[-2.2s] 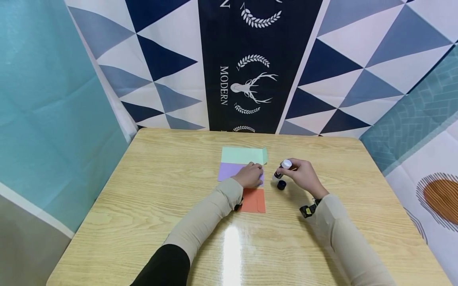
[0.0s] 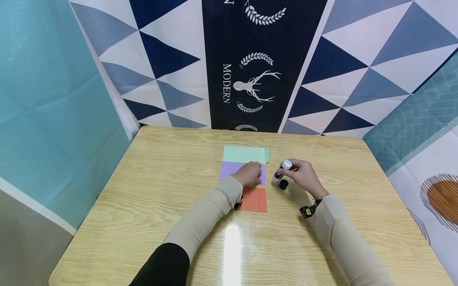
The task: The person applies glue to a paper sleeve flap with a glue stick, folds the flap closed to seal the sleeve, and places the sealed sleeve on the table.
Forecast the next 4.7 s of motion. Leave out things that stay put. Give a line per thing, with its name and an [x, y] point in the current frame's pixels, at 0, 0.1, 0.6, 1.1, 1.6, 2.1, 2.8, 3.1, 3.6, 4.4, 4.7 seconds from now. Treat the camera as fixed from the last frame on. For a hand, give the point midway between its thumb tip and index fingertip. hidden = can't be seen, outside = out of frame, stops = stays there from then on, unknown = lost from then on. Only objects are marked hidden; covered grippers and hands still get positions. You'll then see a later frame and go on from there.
black and white glue stick: [283, 169] [283, 169] [281, 169] [282, 170] [281, 169] [282, 169] [284, 169] [285, 169] [284, 168] [275, 147] [270, 144]
left hand: [267, 181] [267, 182] [269, 177] [267, 181] [268, 181] [271, 177] [260, 159] stops
right hand: [286, 169] [286, 169] [286, 169] [286, 169] [286, 169] [287, 169] [289, 168] [289, 169] [288, 168] [280, 147] [274, 144]

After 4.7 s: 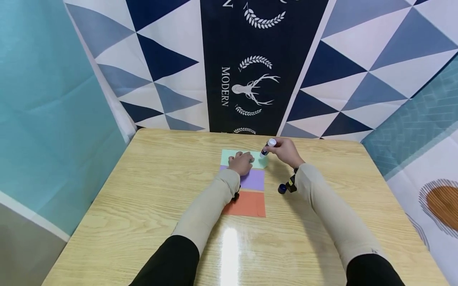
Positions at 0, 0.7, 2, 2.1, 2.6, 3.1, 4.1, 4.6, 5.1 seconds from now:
black and white glue stick: [268, 148] [264, 148] [262, 154] [264, 148] [262, 149] [261, 157] [263, 148] [264, 156] [268, 159]
right hand: [273, 147] [269, 147] [267, 156] [268, 151] [267, 150] [266, 160] [268, 149] [268, 158] [272, 162]

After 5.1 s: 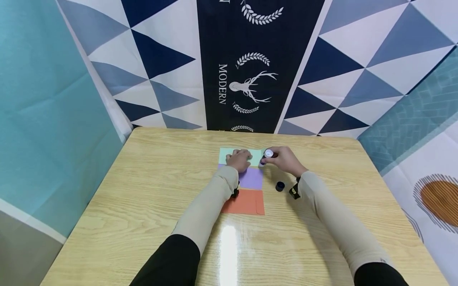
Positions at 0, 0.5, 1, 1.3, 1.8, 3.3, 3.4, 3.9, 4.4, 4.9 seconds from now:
black and white glue stick: [266, 157] [271, 152] [274, 152] [276, 153] [278, 153] stops
left hand: [259, 160] [258, 161] [259, 161] [259, 160] [263, 159] [270, 156] [271, 157] [271, 158] [269, 159] [267, 162]
right hand: [270, 159] [275, 153] [279, 153] [281, 153] [283, 153] [286, 154] stops

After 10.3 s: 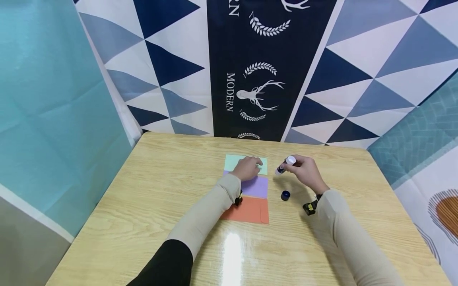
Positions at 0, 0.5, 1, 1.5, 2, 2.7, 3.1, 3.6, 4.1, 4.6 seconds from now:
black and white glue stick: [286, 165] [286, 166] [286, 167] [284, 171] [278, 179] [275, 188] [272, 189] stops
left hand: [268, 166] [265, 165] [266, 173] [266, 178] [268, 184] [276, 192] [275, 194] [276, 197] [274, 196] [272, 195]
right hand: [290, 165] [292, 165] [290, 167] [289, 170] [284, 178] [281, 186] [277, 188] [275, 190] [276, 189] [278, 187]

